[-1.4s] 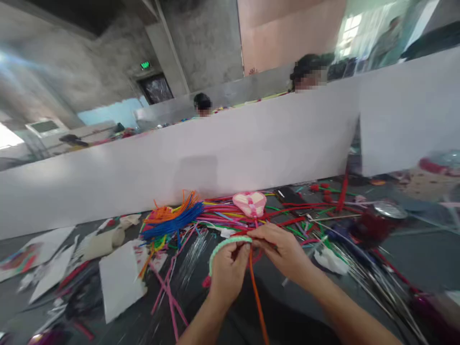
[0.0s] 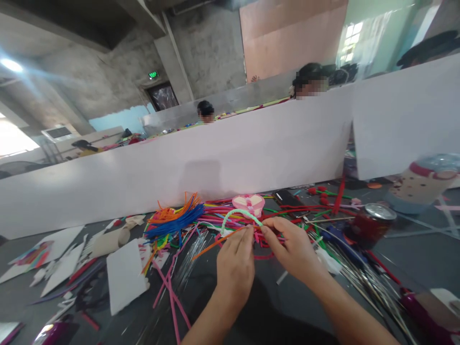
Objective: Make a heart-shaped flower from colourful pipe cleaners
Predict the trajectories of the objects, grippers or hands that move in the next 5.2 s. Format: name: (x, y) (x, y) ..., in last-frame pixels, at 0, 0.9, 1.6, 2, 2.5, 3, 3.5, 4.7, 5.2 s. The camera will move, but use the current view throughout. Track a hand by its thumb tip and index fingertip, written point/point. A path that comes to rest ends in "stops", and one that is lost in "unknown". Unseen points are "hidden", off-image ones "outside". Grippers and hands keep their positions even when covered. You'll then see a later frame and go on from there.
mint green and pink pipe cleaner loop: (246, 230) (247, 248) (248, 241) (253, 248) (258, 247) (258, 250) (259, 261) stops
orange pipe cleaner: (214, 244) (258, 257) (255, 256) (252, 265) (257, 267) (261, 272) (267, 280) (264, 285) (267, 286)
left hand: (247, 242)/(255, 228) (253, 230)/(255, 242) (252, 231)/(257, 237) (251, 228)/(257, 212) (258, 219)/(264, 221) (254, 217)/(259, 221) (251, 224)/(257, 220) (248, 222)/(252, 221) (249, 223)/(252, 221)
right hand: (264, 228)/(260, 230) (266, 227)/(255, 216) (258, 233)/(251, 228) (261, 230)/(257, 231) (262, 228)/(260, 233) (263, 225)/(257, 215) (258, 224)/(255, 220) (259, 228)/(255, 227) (262, 229)/(252, 227)

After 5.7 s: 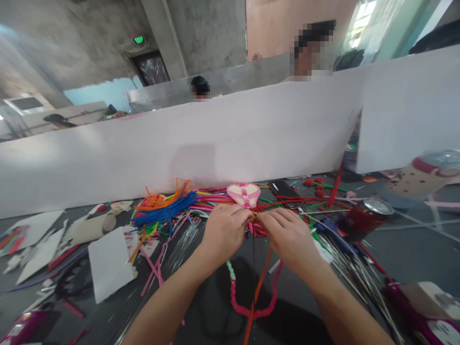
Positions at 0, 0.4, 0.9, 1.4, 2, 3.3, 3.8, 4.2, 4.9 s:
mint green and pink pipe cleaner loop: (254, 265) (252, 256) (247, 251) (244, 251) (246, 256) (258, 254) (257, 254) (254, 249) (263, 253)
orange pipe cleaner: (260, 285) (262, 270) (250, 271) (245, 272) (247, 288) (263, 281) (262, 278) (275, 263) (275, 264)
left hand: (250, 218)/(253, 220) (248, 218)/(254, 214) (243, 214)/(248, 211) (238, 214)/(242, 213) (242, 218)/(247, 217) (246, 222)/(256, 215) (246, 218)/(251, 216) (242, 213)/(242, 217) (250, 217)/(250, 219)
right hand: (264, 221)/(255, 220) (262, 220)/(254, 218) (256, 228)/(249, 221) (252, 229)/(246, 219) (248, 228)/(249, 227) (274, 209)/(269, 207) (259, 227)/(257, 234) (255, 221)/(256, 231) (251, 222)/(254, 233)

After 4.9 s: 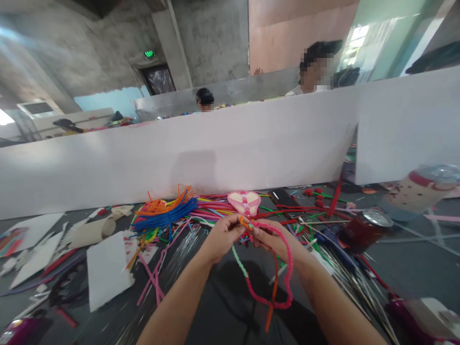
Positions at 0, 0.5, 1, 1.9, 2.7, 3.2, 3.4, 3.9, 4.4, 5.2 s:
mint green and pink pipe cleaner loop: (264, 262) (260, 260) (259, 261) (265, 262) (262, 263) (235, 241) (221, 237) (236, 270) (243, 270) (243, 225)
orange pipe cleaner: (276, 273) (281, 272) (284, 263) (276, 269) (275, 271) (283, 226) (291, 234) (285, 284) stops
left hand: (252, 225)/(251, 227) (249, 221)/(253, 223) (247, 227)/(247, 229) (248, 233)/(251, 226) (240, 229)/(242, 224) (218, 226)/(216, 224) (189, 217)/(188, 217) (226, 236)/(226, 238) (228, 234)/(234, 231) (228, 250)/(234, 236)
right hand: (252, 230)/(255, 242) (255, 238)/(255, 243) (258, 229)/(260, 236) (251, 244)/(248, 245) (248, 257)/(249, 258) (276, 208)/(278, 206) (282, 207)/(283, 205) (244, 236)/(240, 220) (247, 232)/(242, 229) (270, 217)/(269, 212)

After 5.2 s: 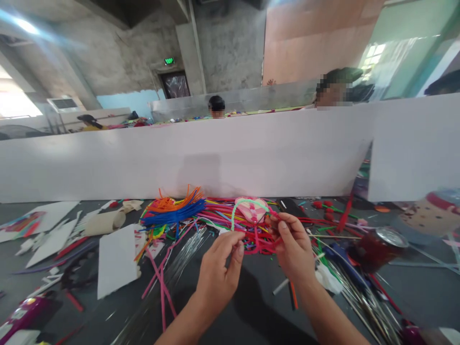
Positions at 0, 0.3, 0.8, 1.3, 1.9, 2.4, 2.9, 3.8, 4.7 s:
mint green and pink pipe cleaner loop: (254, 228) (237, 241) (222, 230) (224, 228) (219, 228) (217, 234) (218, 231) (225, 245) (223, 246)
left hand: (239, 250)/(245, 238) (242, 243)/(249, 240) (235, 243)/(242, 245) (242, 246)/(243, 245) (239, 244)/(244, 243) (238, 245)/(246, 245) (233, 241)/(244, 241) (237, 246)/(243, 253) (236, 243)/(242, 245)
right hand: (282, 223)/(280, 218) (261, 249)/(256, 248) (251, 246)/(245, 244) (251, 242)/(246, 246) (251, 245)/(244, 246) (252, 247)/(248, 250) (251, 243)/(248, 246) (252, 251)/(248, 254) (247, 248)/(244, 246)

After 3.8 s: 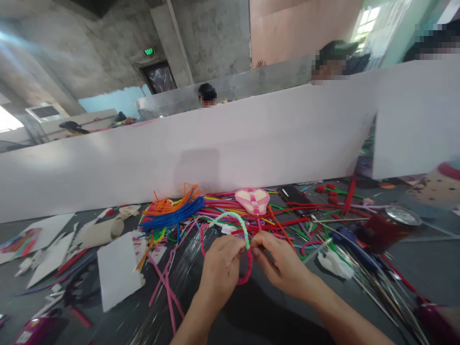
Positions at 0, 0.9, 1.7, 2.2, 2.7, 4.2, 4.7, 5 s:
right hand: (256, 250)/(252, 254) (251, 247)/(247, 245) (252, 247)/(241, 241) stops

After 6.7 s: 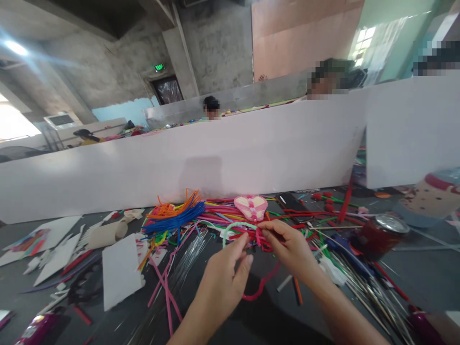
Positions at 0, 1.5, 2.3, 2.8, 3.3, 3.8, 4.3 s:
mint green and pink pipe cleaner loop: (249, 259) (252, 275) (248, 271) (248, 271) (249, 273) (245, 277) (250, 278)
left hand: (249, 254)/(251, 233) (260, 244)/(263, 247) (256, 243)/(258, 242) (256, 242)/(257, 243) (258, 243)/(258, 245) (260, 249)/(259, 251) (260, 246)/(259, 251)
right hand: (264, 230)/(258, 228) (261, 238)/(253, 239) (261, 239)/(253, 237) (261, 237)/(254, 238) (261, 237)/(255, 241) (257, 241)/(258, 246) (258, 239)/(259, 245)

